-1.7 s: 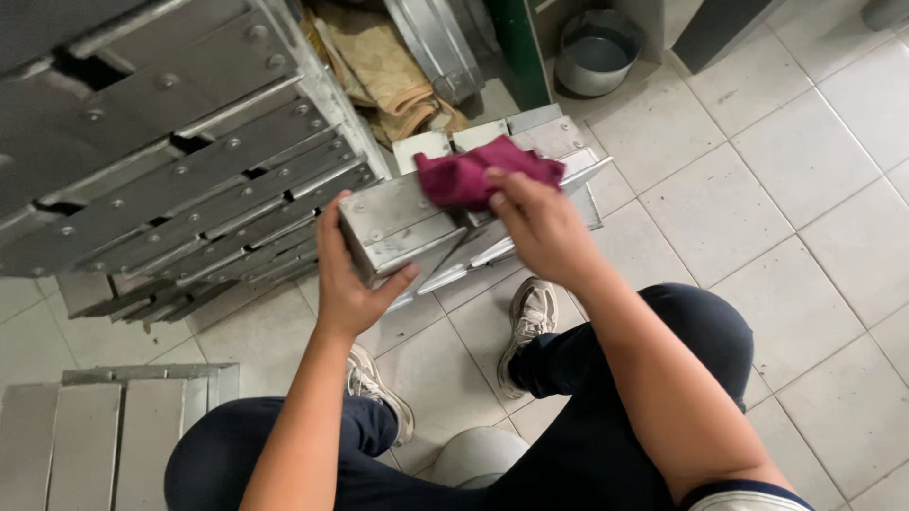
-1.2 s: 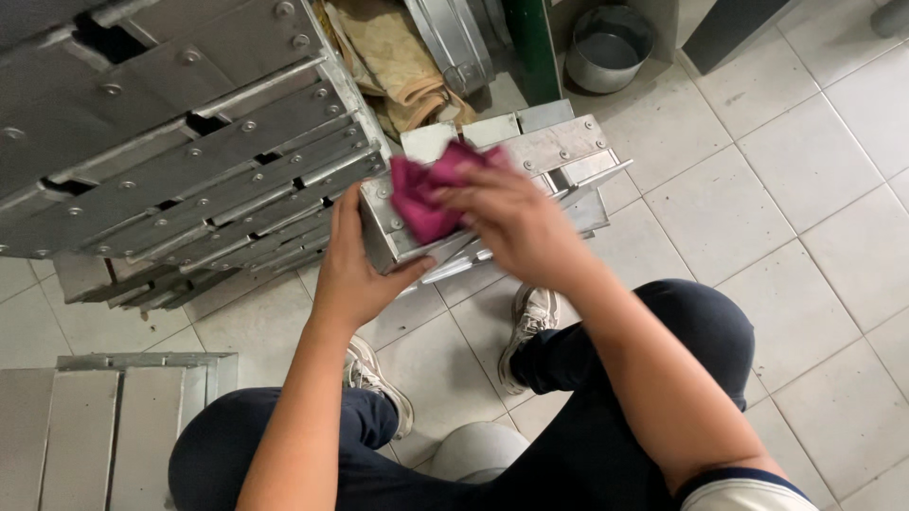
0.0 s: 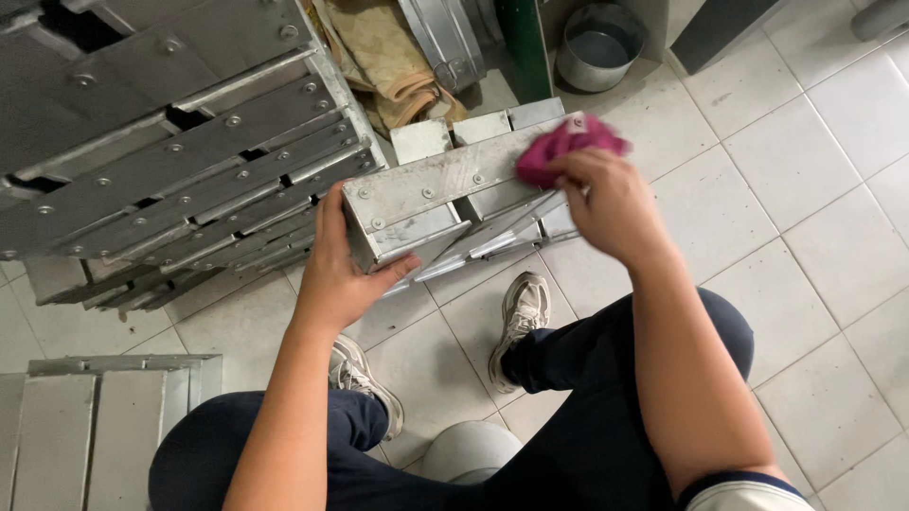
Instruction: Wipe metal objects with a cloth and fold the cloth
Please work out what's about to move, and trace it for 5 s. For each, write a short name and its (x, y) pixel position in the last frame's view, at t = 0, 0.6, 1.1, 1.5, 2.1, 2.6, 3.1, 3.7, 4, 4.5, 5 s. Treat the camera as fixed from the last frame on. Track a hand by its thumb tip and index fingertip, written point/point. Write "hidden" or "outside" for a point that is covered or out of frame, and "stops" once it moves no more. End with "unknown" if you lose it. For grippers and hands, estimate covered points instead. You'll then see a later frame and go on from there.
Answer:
magenta cloth: (568, 148) (617, 158) (573, 212) (652, 102) (703, 70) (687, 110) (466, 193) (559, 154) (431, 207) (476, 202) (472, 259)
three-pan metal loaf mold: (469, 192) (479, 196) (483, 196) (484, 199) (487, 201) (479, 209) (492, 203) (493, 214) (506, 224) (498, 246) (476, 283)
left hand: (420, 274)/(349, 194) (424, 277)/(363, 192) (425, 278)/(359, 192) (424, 278)/(361, 193) (426, 280)/(367, 195) (436, 287)/(371, 196) (435, 281)/(371, 191) (443, 292)/(383, 196) (433, 299)/(386, 212) (407, 310)/(402, 218) (382, 361)/(413, 317)
right hand: (566, 194)/(550, 179) (624, 117)/(654, 95) (604, 150)/(591, 178) (688, 109)/(677, 92) (788, 65)/(739, 37) (781, 107)/(735, 68) (475, 266)/(441, 219) (527, 189)/(533, 153) (467, 252)/(431, 201) (501, 226)/(500, 226) (495, 306)/(468, 291)

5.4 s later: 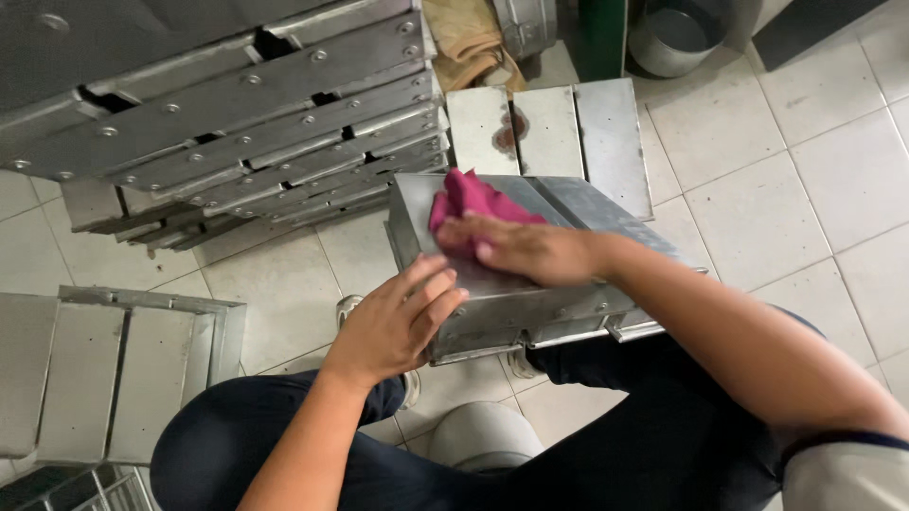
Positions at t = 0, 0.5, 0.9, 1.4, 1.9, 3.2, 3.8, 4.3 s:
magenta cloth: (472, 212) (421, 215) (587, 186) (493, 206) (510, 228) (508, 179) (641, 220) (580, 210)
three-pan metal loaf mold: (533, 260) (518, 258) (521, 257) (520, 256) (535, 254) (523, 261) (550, 266) (526, 262)
left hand: (427, 322)/(463, 297) (442, 322)/(471, 303) (443, 318)/(477, 303) (444, 316)/(470, 300) (446, 310)/(473, 296) (430, 307)/(471, 285) (435, 316)/(482, 280) (436, 310)/(456, 257)
right hand: (476, 258)/(447, 242) (444, 261)/(421, 241) (598, 227)/(574, 219) (495, 242)/(481, 237) (541, 294)/(501, 277) (541, 216)/(516, 212) (693, 242)/(700, 277) (631, 257)/(621, 241)

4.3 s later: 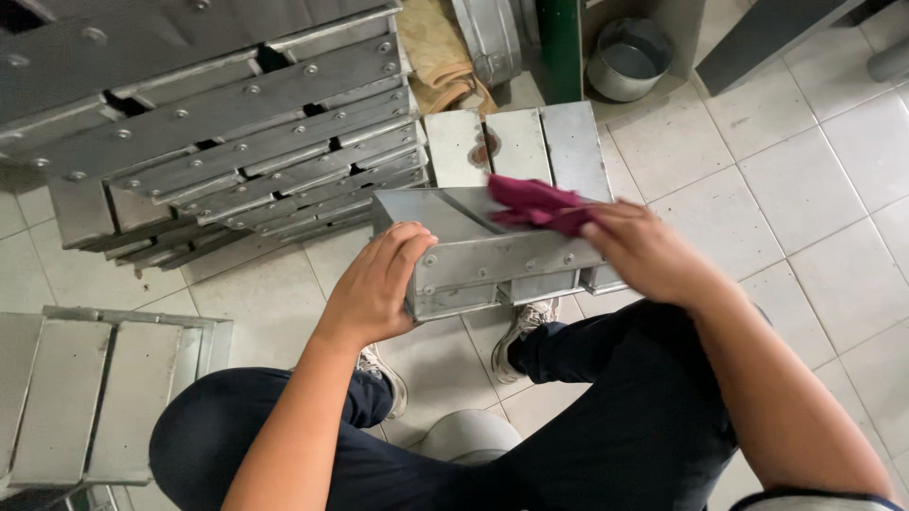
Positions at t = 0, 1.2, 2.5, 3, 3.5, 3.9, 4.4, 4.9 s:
magenta cloth: (543, 206) (660, 195) (432, 311) (413, 286) (276, 466) (301, 453) outside outside
three-pan metal loaf mold: (497, 253) (531, 223) (187, 350) (111, 394) outside outside outside outside
left hand: (418, 301)/(434, 248) (460, 305)/(412, 213) outside outside outside outside outside outside
right hand: (588, 243)/(580, 234) (692, 176)/(679, 200) (431, 253)/(392, 248) (381, 284)/(302, 218) (140, 420)/(113, 397) (193, 407)/(208, 417) outside outside

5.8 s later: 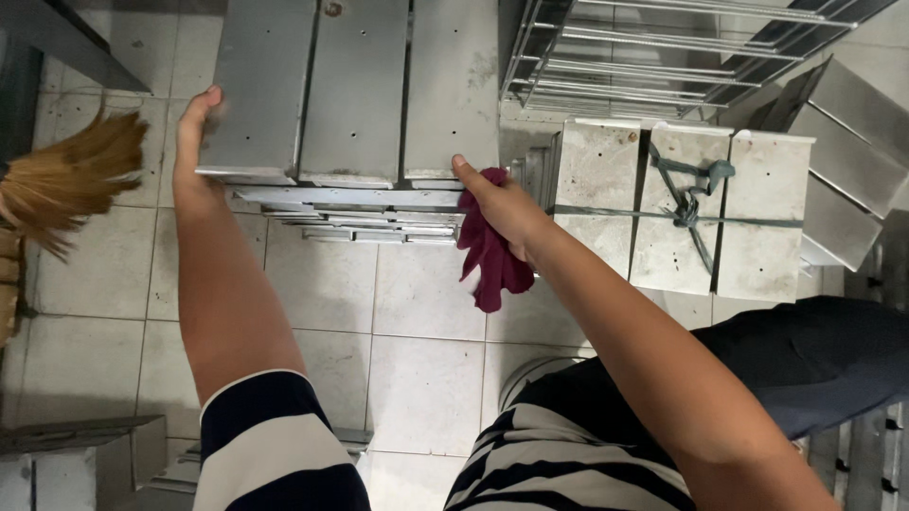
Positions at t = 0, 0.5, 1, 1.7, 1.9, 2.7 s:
magenta cloth: (491, 244) (497, 258) (729, 345) outside outside outside
tied bundle of metal molds: (682, 210) (682, 210) (682, 210) (682, 210) (701, 218) (758, 242)
left hand: (223, 95)/(220, 97) (237, 114)/(226, 109) (449, 210)/(453, 211) (687, 238)/(682, 208) (664, 220)/(669, 204) (712, 260)/(678, 264)
right hand: (455, 168)/(464, 195) (465, 199)/(490, 199) (721, 308)/(706, 268) outside outside outside

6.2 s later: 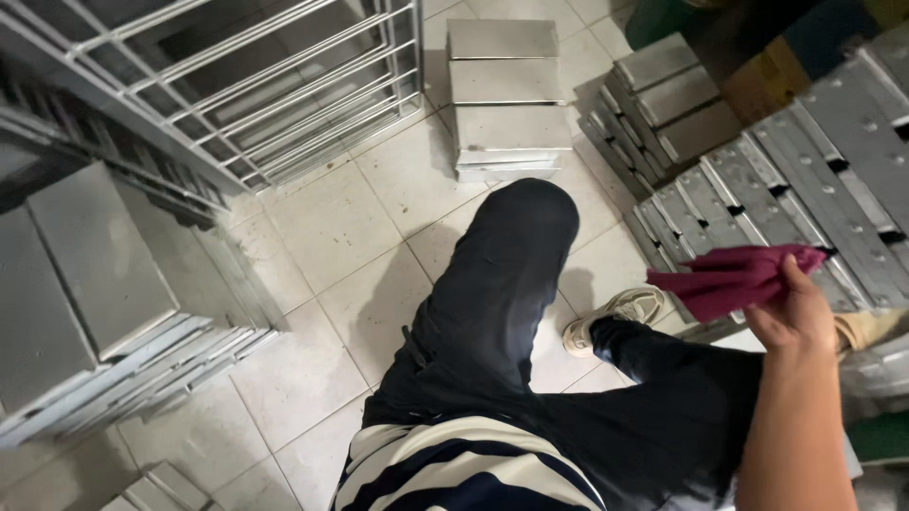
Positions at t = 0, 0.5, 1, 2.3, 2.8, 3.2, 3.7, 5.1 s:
magenta cloth: (731, 278) (725, 260) (770, 257) (704, 261) (552, 184) (591, 238) (620, 296) (602, 198)
stack of metal loaf molds: (507, 94) (507, 94) (507, 94) (518, 82) (512, 92) (547, 143) (568, 203) (582, 186)
right hand: (783, 263)/(781, 263) (774, 244)/(778, 245) (855, 247)/(823, 239) (716, 240)/(696, 249) (554, 171)/(569, 164) (583, 224)/(588, 224) (634, 274)/(634, 279) (559, 212)/(583, 197)

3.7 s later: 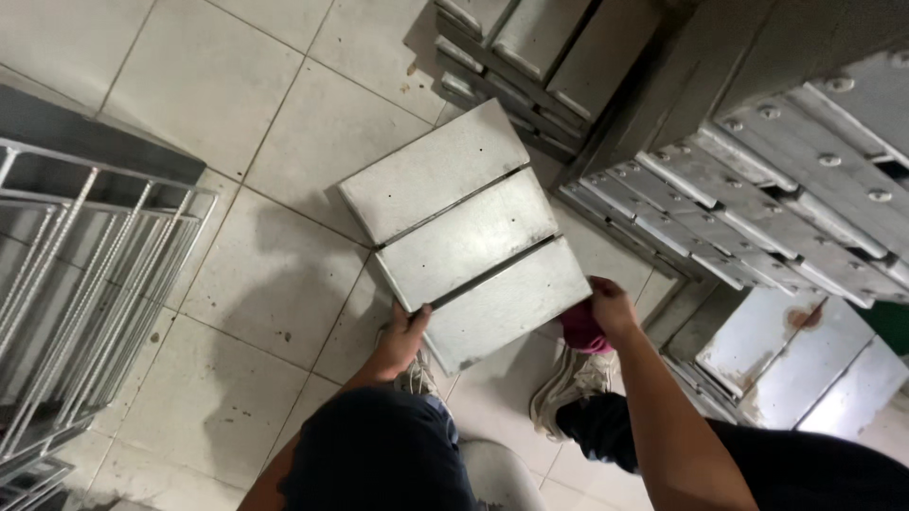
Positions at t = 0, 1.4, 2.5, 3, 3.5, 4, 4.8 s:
magenta cloth: (582, 328) (504, 228) (538, 263) (536, 309) (539, 231) (534, 217) (506, 301)
left hand: (432, 308)/(409, 302) (472, 268)/(452, 247) (516, 270)/(510, 260) (574, 290)/(584, 270) (449, 186)/(462, 176) (476, 291)/(501, 278) (477, 408)/(478, 396)
right hand: (587, 297)/(589, 290) (460, 276)/(479, 237) (568, 257)/(565, 246) (543, 298)/(548, 279) (577, 209)/(579, 185) (592, 291)/(586, 262) (553, 403)/(546, 380)

